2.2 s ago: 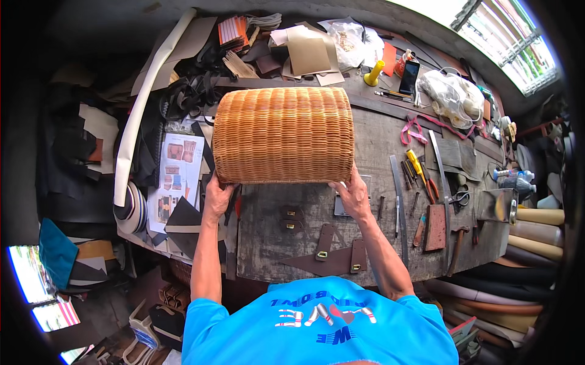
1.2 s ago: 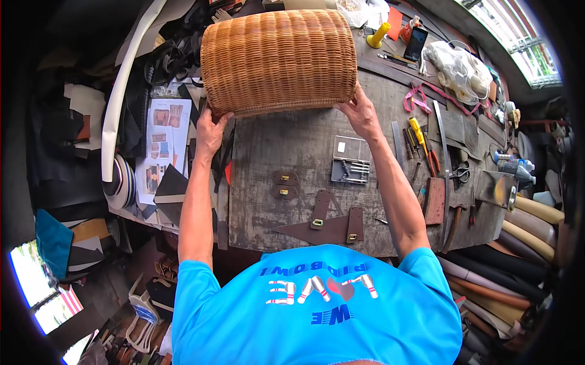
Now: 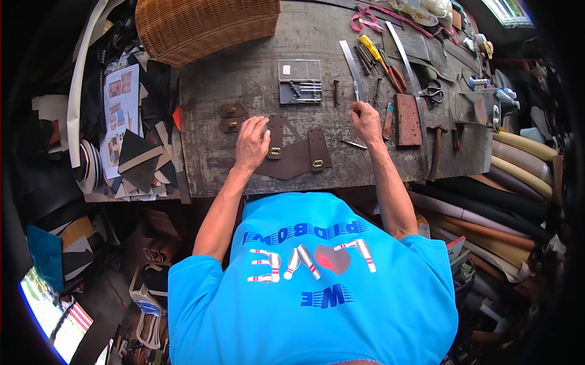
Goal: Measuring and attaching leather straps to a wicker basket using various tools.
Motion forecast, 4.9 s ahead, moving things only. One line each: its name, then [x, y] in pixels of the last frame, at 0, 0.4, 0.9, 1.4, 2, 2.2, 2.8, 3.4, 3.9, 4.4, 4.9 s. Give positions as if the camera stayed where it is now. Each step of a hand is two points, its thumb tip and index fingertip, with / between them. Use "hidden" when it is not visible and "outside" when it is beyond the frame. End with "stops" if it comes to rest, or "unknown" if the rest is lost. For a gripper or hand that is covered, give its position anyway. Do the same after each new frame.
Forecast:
small silver screwdriver: [354, 144] [352, 147] [305, 93] [303, 93] hidden hidden hidden hidden hidden hidden hidden
left hand: [268, 132]/[267, 119] [264, 144]/[264, 134] [265, 143]/[263, 132] [265, 144]/[264, 133] [269, 130]/[268, 120] [297, 113]/[298, 98] [292, 114]/[293, 94] [291, 116]/[291, 91] [293, 118]/[298, 98] [297, 113]/[300, 96] [306, 109]/[303, 94]
right hand: [352, 114]/[354, 108] [354, 146]/[354, 141] [314, 102]/[309, 99] [313, 103]/[309, 100] [340, 96]/[339, 91] [328, 103]/[327, 98] [322, 101]/[323, 99] [321, 101]/[321, 100] [323, 104]/[324, 99] [327, 75]/[326, 71] [323, 72]/[319, 62]

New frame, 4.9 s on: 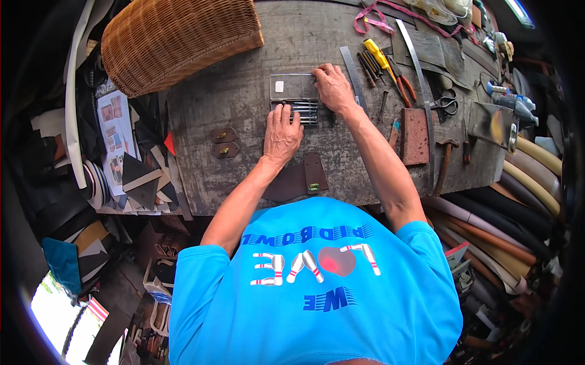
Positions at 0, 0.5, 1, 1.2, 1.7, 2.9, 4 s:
clear plastic screwdriver case: [293, 99] [294, 111] [293, 113] [292, 112] [306, 1] hidden hidden
pair of short leather tabs with brass clasps: [224, 142] [224, 142] [224, 142] [224, 142] [224, 142] [224, 142] [189, 131]
left hand: [301, 127]/[297, 112] [275, 126]/[272, 112] [280, 125]/[281, 110] [280, 125]/[282, 108] [272, 100]/[262, 83] [205, 100]/[208, 91] [197, 135]/[187, 122]
right hand: [320, 83]/[315, 71] [324, 117]/[326, 110] [310, 128]/[311, 115] [309, 127]/[308, 111] [320, 21]/[322, 4] [342, 181]/[346, 169] [341, 176]/[347, 170]

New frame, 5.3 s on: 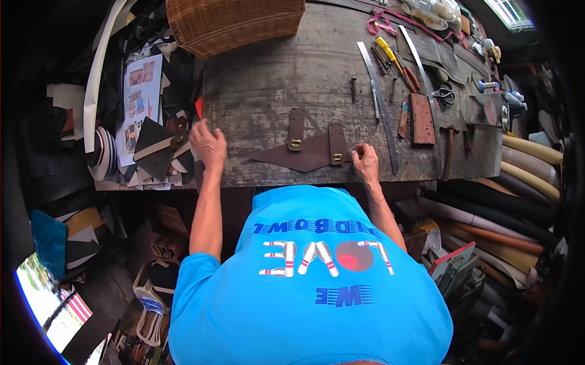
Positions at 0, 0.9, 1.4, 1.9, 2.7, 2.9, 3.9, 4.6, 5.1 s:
curved wicker basket lid: [234, 15] [234, 15] [234, 15] [234, 15] [234, 15] [234, 15] [234, 15] outside [250, 19]
brown leather strap with brass buckle: [296, 130] [244, 146] [256, 143] [237, 142] [208, 131] [209, 127] [233, 116] stops
brown leather strap with brass buckle: [336, 144] [341, 143] [344, 140] [339, 124] [343, 115] [331, 127] [320, 104] [316, 111] [316, 111]
left hand: [219, 131]/[207, 120] [258, 156]/[241, 151] [266, 155]/[252, 147] [250, 152]/[234, 146] [224, 138]/[207, 134] [223, 137]/[205, 132] [242, 128]/[224, 120] [182, 33]/[173, 33] [166, 54]/[158, 41]
right hand: [355, 152]/[358, 148] [338, 156]/[347, 147] [339, 147]/[345, 142] [337, 134]/[337, 125] [337, 124]/[335, 115] [331, 134]/[331, 127] [325, 108]/[331, 97] [311, 4]/outside [350, 27]/[351, 13]

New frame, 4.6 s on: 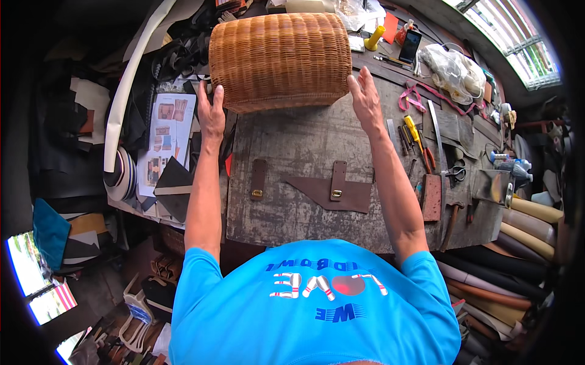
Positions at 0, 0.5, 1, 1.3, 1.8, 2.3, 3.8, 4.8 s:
curved wicker basket lid: [280, 57] [298, 111] [306, 163] [306, 157] [310, 152] [307, 148] [292, 158] [296, 147]
steel ruler: [391, 132] [391, 132] [391, 132] [391, 132] [391, 132] [394, 164] [296, 156] [303, 162]
left hand: [222, 88]/[211, 80] [212, 134]/[202, 110] [249, 166]/[248, 154] [252, 170]/[256, 159] [285, 168]/[292, 157] [282, 163]/[290, 153] [235, 150]/[226, 137] [224, 144]/[218, 138]
right hand: [352, 80]/[364, 69] [390, 138]/[393, 115] [369, 158]/[367, 163] [370, 152]/[363, 160] [328, 187]/[347, 175] [396, 204]/[406, 201] [362, 186]/[366, 181] [370, 188]/[370, 177]

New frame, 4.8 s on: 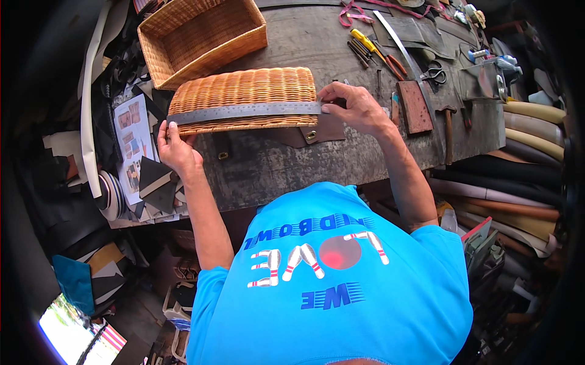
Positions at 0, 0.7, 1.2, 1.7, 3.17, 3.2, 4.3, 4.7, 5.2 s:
curved wicker basket lid: [243, 99] [246, 100] [256, 93] [255, 95] [256, 82] [255, 83] [261, 82] stops
steel ruler: [256, 110] [275, 110] [283, 104] [283, 107] [285, 86] [284, 86] [287, 85] [288, 85] [291, 83]
left hand: [172, 123]/[167, 121] [174, 128]/[170, 124] [188, 127]/[182, 123] [192, 131]/[185, 127] [187, 114]/[182, 111] [188, 113]/[183, 111] [194, 110]/[190, 106] stops
right hand: [328, 108]/[324, 97] [328, 116]/[326, 101] [336, 106]/[333, 92] [338, 108]/[332, 94] [337, 85]/[333, 74] [338, 85]/[334, 74] [346, 84]/[342, 72] [308, 107]/[295, 78] [303, 96]/[283, 80]

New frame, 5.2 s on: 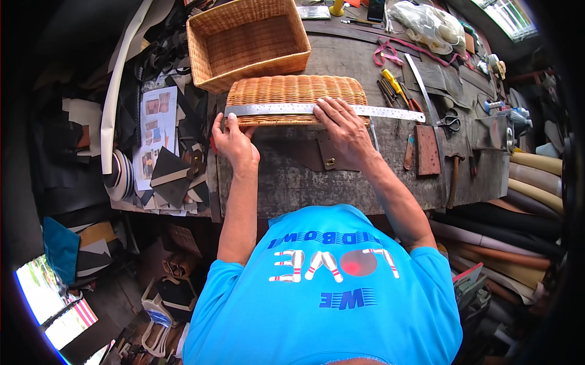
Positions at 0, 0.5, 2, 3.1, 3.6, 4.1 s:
curved wicker basket lid: [295, 100] [297, 101] [299, 117] [303, 121] stops
steel ruler: [322, 109] [324, 109] [319, 140] [383, 149] stops
pink measuring tape: [388, 53] [388, 53] [388, 53] [396, 53] [436, 72] [396, 140]
left hand: [232, 115]/[226, 112] [291, 115]/[297, 111] [289, 142]/[292, 134] [280, 175]/[284, 182] [373, 118]/[373, 121] [349, 100]/[358, 99]
right hand: [333, 125]/[318, 107] [334, 125]/[319, 106] [381, 169]/[382, 153] [443, 62]/[449, 68] [443, 79]/[443, 79] [407, 167]/[412, 164]

